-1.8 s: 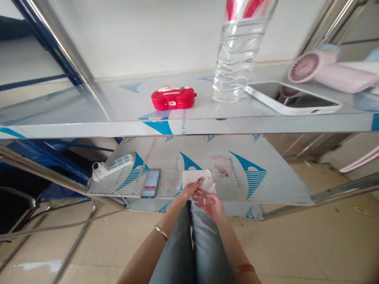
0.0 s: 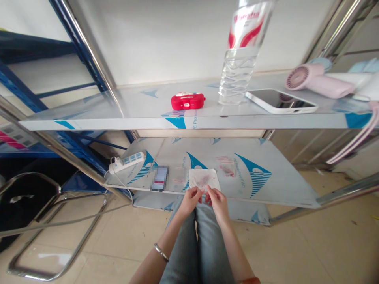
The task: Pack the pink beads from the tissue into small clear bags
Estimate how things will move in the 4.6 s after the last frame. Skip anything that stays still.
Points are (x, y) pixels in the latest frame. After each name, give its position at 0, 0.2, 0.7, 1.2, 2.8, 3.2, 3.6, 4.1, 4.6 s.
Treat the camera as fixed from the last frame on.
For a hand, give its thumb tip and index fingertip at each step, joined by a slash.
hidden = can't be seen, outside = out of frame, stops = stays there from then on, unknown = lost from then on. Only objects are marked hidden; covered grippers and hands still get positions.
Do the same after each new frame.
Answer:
small clear zip bag: (203, 184) (204, 183) (203, 185) (198, 184) (180, 179) (179, 176) stops
small clear zip bag: hidden hidden hidden hidden hidden hidden (226, 164) (227, 172) (235, 184)
left hand: (204, 189)/(201, 199) (201, 187)/(198, 197) (202, 188)/(200, 194) (199, 192)/(198, 198) (177, 177)/(176, 185) (176, 177)/(170, 177) (187, 193)/(187, 195) (196, 195)/(197, 198) (199, 194)/(200, 196)
right hand: (208, 187)/(208, 197) (207, 187)/(207, 197) (207, 189)/(209, 197) (201, 194)/(203, 199) (182, 178)/(183, 184) unknown

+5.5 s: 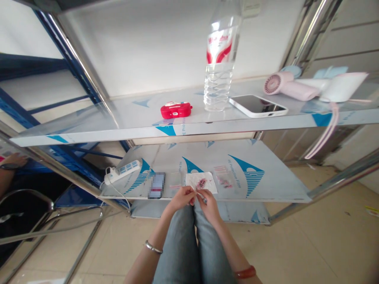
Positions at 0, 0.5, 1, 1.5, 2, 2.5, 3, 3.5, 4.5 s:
small clear zip bag: (199, 196) (192, 205) (197, 208) (197, 195) (193, 186) (199, 186) (197, 186) (203, 177) (215, 199)
left hand: (197, 194)/(195, 198) (198, 197)/(195, 202) (199, 201)/(197, 208) (196, 188)/(194, 194) (190, 176)/(191, 177) (196, 185)/(200, 181) (194, 189)/(200, 186) (199, 173)/(205, 175) (194, 165)/(193, 171)
right hand: (199, 195)/(196, 192) (193, 191)/(190, 203) (200, 201)/(197, 208) (196, 189)/(195, 195) (198, 181)/(196, 186) (199, 185)/(197, 190) unknown

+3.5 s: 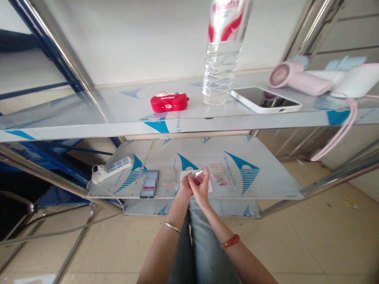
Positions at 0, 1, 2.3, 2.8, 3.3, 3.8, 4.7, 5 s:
small clear zip bag: (198, 176) (210, 197) (195, 199) (193, 189) (186, 207) (193, 203) (186, 205) (186, 207)
left hand: (195, 172)/(201, 173) (189, 162)/(188, 169) (196, 193)/(197, 196) (190, 179)/(191, 180) (188, 208)/(185, 214) (187, 206)/(188, 217) (182, 206)/(183, 212) (184, 207)/(183, 212)
right hand: (190, 177)/(204, 167) (201, 197)/(216, 191) (189, 198)/(186, 201) (186, 195)/(192, 211) (186, 207)/(188, 221) (188, 204)/(189, 217) (189, 209)/(190, 205) (190, 209)/(189, 211)

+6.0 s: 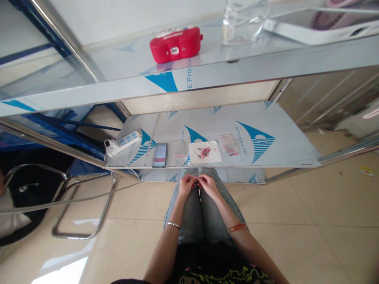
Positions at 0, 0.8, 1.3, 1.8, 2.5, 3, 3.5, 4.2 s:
small clear zip bag: (197, 174) (200, 170) (199, 173) (200, 172) (201, 172) (185, 161) (177, 149) (179, 149)
left hand: (197, 177)/(196, 180) (198, 177)/(199, 176) (197, 177)/(197, 179) (197, 177)/(197, 180) (196, 177)/(195, 185) (181, 166)/(179, 175) (173, 150)/(171, 152) (179, 155)/(175, 150)

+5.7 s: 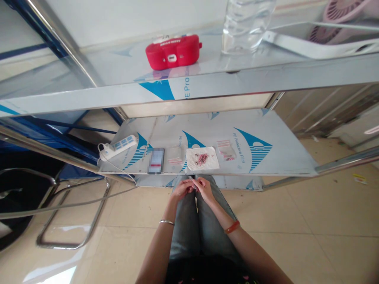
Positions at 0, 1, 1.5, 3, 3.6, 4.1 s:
small clear zip bag: (193, 184) (194, 188) (194, 187) (197, 185) (201, 180) (201, 178)
left hand: (195, 183)/(193, 187) (196, 184)/(193, 188) (196, 183)/(192, 187) (194, 181)/(199, 179) (198, 180)/(204, 175) (200, 178)/(204, 177)
right hand: (193, 180)/(197, 187) (194, 184)/(193, 188) (195, 183)/(195, 186) (198, 180)/(199, 188) (203, 172)/(198, 177) (204, 171)/(202, 174)

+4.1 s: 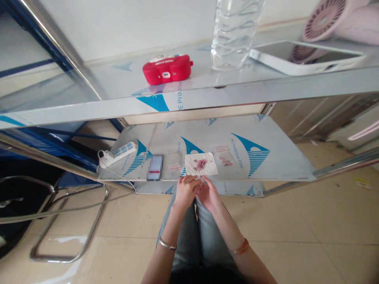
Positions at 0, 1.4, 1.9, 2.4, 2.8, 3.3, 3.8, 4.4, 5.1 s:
small clear zip bag: (200, 184) (200, 182) (208, 185) (215, 189) (214, 189) (213, 188) (213, 187) (213, 188) (200, 183)
left hand: (198, 185)/(203, 183) (196, 175)/(201, 176) unknown
right hand: (202, 177)/(201, 180) (191, 186)/(208, 172) unknown

